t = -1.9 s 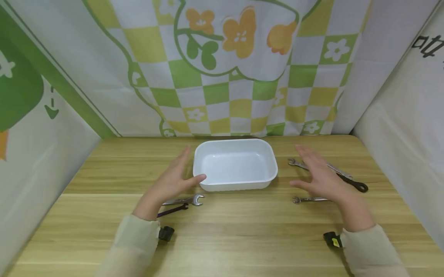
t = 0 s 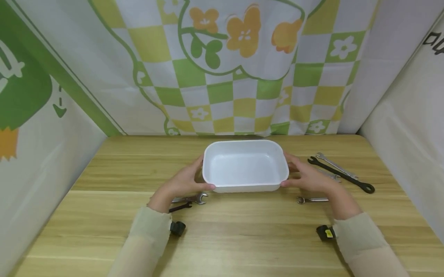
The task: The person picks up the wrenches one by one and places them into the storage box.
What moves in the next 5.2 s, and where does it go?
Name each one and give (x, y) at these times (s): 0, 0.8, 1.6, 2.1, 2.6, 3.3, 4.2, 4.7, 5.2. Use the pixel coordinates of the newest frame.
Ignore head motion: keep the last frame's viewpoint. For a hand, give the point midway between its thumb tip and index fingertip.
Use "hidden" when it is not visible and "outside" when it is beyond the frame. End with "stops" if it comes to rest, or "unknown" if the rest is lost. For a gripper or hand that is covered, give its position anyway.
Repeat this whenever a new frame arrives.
white plastic storage box: (246, 165) (250, 173) (252, 182) stops
left hand: (206, 167) (209, 174) (211, 183) (204, 175) stops
right hand: (273, 165) (279, 173) (283, 185) (293, 183) (316, 182) (310, 192) (303, 200) stops

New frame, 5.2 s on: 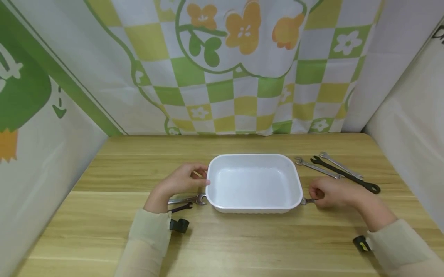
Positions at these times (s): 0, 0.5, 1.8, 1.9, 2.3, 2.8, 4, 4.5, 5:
small thin silver wrench: (321, 201) (320, 200) (326, 195) (328, 195) (331, 187) (330, 180) (276, 184) (265, 192) (261, 198)
right hand: (308, 199) (307, 199) (309, 192) (310, 190) (313, 182) (311, 175) (260, 183) (250, 192) (246, 198)

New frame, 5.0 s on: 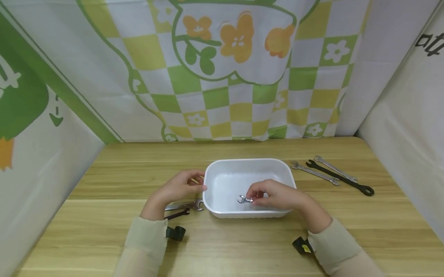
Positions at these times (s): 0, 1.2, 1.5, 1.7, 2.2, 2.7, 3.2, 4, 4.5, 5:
right hand: (243, 202) (247, 206) (245, 205) (244, 204) (251, 189) (276, 167) (297, 160) (304, 167) (301, 167) (300, 168)

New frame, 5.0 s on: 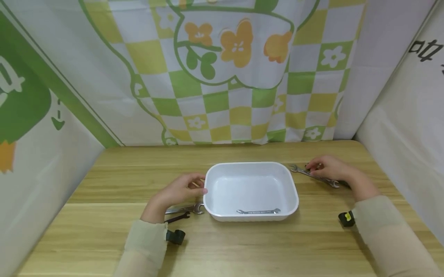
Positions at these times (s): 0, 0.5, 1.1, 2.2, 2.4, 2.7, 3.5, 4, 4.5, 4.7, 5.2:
larger silver open-ended wrench: (314, 176) (314, 176) (316, 181) (319, 186) (319, 184) (321, 181) (320, 172) (316, 169) (300, 170) (295, 172) (282, 174)
right hand: (299, 171) (298, 174) (300, 179) (303, 184) (303, 183) (304, 180) (302, 169) (298, 167) (286, 169) (280, 171) (268, 174)

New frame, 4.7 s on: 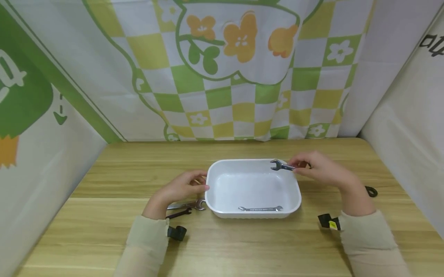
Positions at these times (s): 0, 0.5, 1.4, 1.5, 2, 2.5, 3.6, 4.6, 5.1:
larger silver open-ended wrench: (298, 170) (285, 173) (262, 185) (261, 187) (259, 193) (256, 199) (256, 203) stops
right hand: (283, 168) (271, 172) (248, 185) (247, 187) (247, 193) (244, 197) (244, 200) (251, 180) (259, 175)

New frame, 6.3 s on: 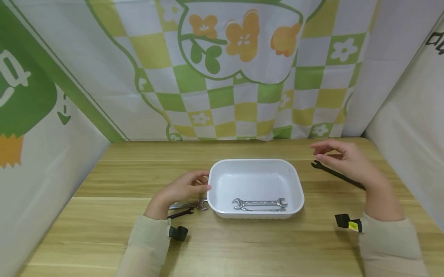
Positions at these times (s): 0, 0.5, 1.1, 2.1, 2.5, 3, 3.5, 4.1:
right hand: (305, 152) (319, 150) (326, 154) (326, 165) (325, 169) (323, 172) (320, 174) (320, 176)

